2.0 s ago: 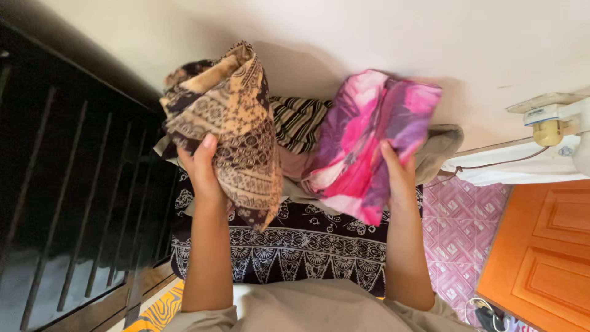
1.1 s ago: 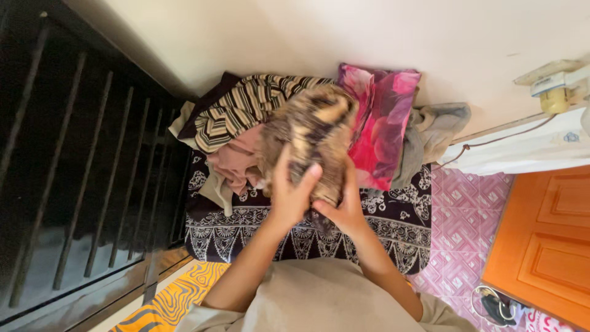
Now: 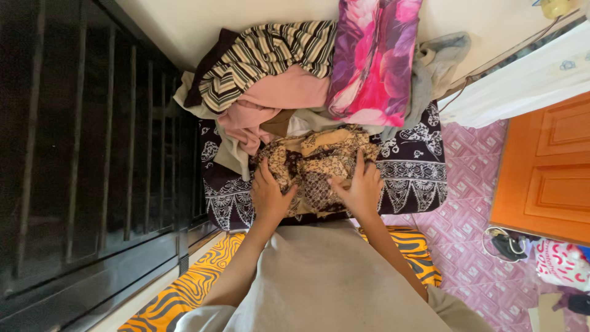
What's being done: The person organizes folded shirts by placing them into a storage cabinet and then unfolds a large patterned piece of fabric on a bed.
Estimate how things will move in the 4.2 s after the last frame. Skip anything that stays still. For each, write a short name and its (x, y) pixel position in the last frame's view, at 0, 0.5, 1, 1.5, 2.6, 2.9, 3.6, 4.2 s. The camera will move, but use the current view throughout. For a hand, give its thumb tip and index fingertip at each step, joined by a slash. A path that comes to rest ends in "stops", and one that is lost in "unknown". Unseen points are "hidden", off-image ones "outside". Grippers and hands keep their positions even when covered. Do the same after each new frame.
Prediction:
tan and brown patchwork batik garment: (315, 171) (319, 172) (347, 177) (343, 176) (328, 164) (340, 167) (325, 172) (332, 161)
left hand: (293, 186)/(268, 159) (271, 175)/(271, 169) (217, 165)/(225, 153) (292, 186)/(284, 171) (351, 187)/(348, 173) (346, 194)/(356, 167) (315, 169)/(307, 155) (132, 192)/(125, 180)
right hand: (330, 180)/(359, 153) (374, 166)/(377, 163) (486, 159)/(476, 161) (377, 189)/(391, 163) (360, 168)/(355, 143) (362, 187)/(357, 155) (338, 183)/(339, 164) (556, 117)/(579, 102)

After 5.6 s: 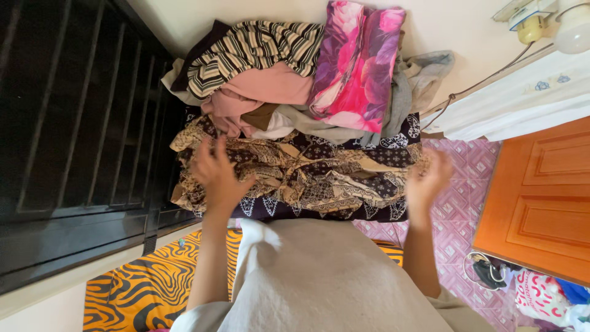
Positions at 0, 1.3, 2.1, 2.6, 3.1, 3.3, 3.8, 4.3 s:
tan and brown patchwork batik garment: (300, 175) (313, 179) (318, 175) (326, 158) (306, 109) (308, 99) (307, 112) (317, 118)
left hand: (253, 174)/(219, 141) (281, 171)/(278, 158) (237, 159)/(235, 148) (180, 159)/(164, 148) (127, 66)/(141, 63) (142, 25)/outside (233, 159)/(203, 158) (244, 153)/(231, 156)
right hand: (416, 167)/(423, 152) (349, 161)/(346, 158) (427, 147)/(424, 136) (503, 126)/(517, 106) (483, 8)/(492, 10) outside (462, 42)/(459, 39) (535, 29)/(533, 31)

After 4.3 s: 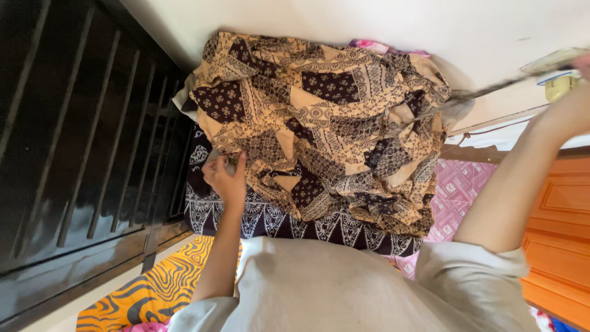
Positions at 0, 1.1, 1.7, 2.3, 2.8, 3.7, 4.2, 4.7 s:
tan and brown patchwork batik garment: (318, 132) (277, 126) (294, 120) (302, 130) (299, 126) (297, 129) (296, 128) (298, 146)
left hand: (242, 156)/(228, 158) (96, 151)/(122, 136) (169, 152)/(154, 145) (172, 181)/(157, 168) (232, 214)/(207, 204) (200, 216)/(183, 215) (180, 198)/(176, 197) (224, 164)/(215, 154)
right hand: (555, 70)/(554, 72) (344, 168)/(349, 159) (453, 178)/(455, 182) (498, 200)/(540, 199) (413, 202)/(415, 208) (408, 212)/(405, 208) (423, 224)/(417, 225) (407, 190)/(428, 190)

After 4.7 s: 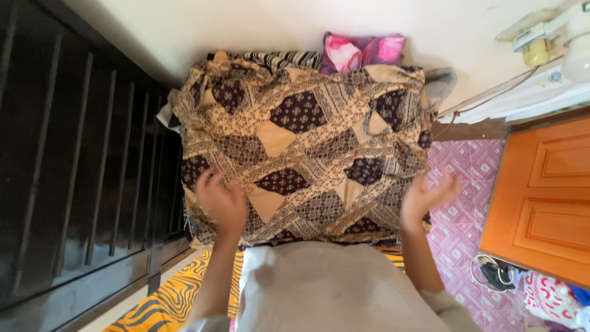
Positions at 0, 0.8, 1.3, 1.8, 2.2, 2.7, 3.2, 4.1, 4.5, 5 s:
tan and brown patchwork batik garment: (304, 150) (319, 150) (309, 134) (305, 138) (312, 129) (312, 144) (307, 132) (304, 124) (302, 120) (304, 116)
left hand: (233, 183)/(221, 175) (273, 98)/(255, 82) (122, 48)/(130, 38) (110, 0)/outside (214, 20)/outside (188, 57)/(194, 62) (181, 99)/(172, 84) (195, 203)/(187, 211) (251, 192)/(244, 187) (306, 200)/(302, 193)
right hand: (420, 172)/(442, 169) (388, 84)/(391, 84) (503, 73)/(495, 72) (393, 107)/(394, 101) (475, 69)/(472, 57) (441, 54)/(438, 61) (409, 116)/(413, 104) (385, 176)/(393, 158) (369, 174)/(379, 163) (351, 197)/(348, 188)

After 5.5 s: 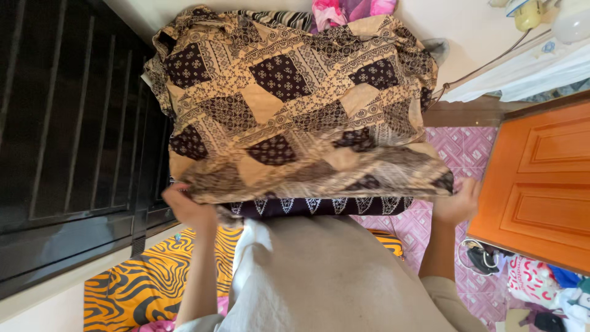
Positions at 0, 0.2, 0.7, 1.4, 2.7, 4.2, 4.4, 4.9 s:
tan and brown patchwork batik garment: (297, 111) (295, 101) (290, 113) (289, 122) (303, 108) (304, 82) (307, 88) (312, 71)
left hand: (206, 192)/(191, 187) (187, 180)/(180, 179) (155, 191)/(140, 180) (175, 203)/(173, 213) (238, 119)/(229, 109) (193, 2)/outside (187, 25)/(177, 8) outside
right hand: (443, 175)/(455, 188) (435, 155)/(438, 153) (468, 155)/(455, 133) (434, 193)/(447, 184) (420, 139)/(424, 129) (455, 68)/(451, 59) (472, 67)/(478, 52) (525, 14)/(538, 1)

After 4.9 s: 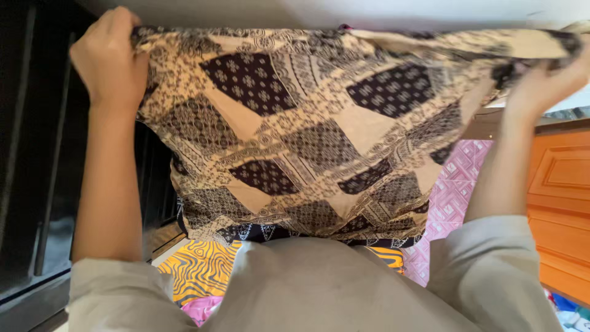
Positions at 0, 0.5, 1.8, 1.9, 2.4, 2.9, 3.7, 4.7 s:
tan and brown patchwork batik garment: (309, 129) (308, 141) (303, 142) (303, 144) (308, 151) (311, 146) (304, 127) (296, 130)
left hand: (138, 48)/(135, 36) (159, 74)/(152, 70) (236, 233)/(234, 218) (223, 236)/(222, 223) (199, 242)/(199, 239) (193, 255)/(188, 248) (211, 239)/(213, 237) (229, 222)/(228, 210)
right hand: (552, 54)/(569, 41) (482, 84)/(499, 68) (369, 219)/(362, 204) (392, 218)/(383, 203) (443, 224)/(447, 217) (454, 224)/(455, 227) (363, 190)/(365, 178) (337, 210)/(342, 202)

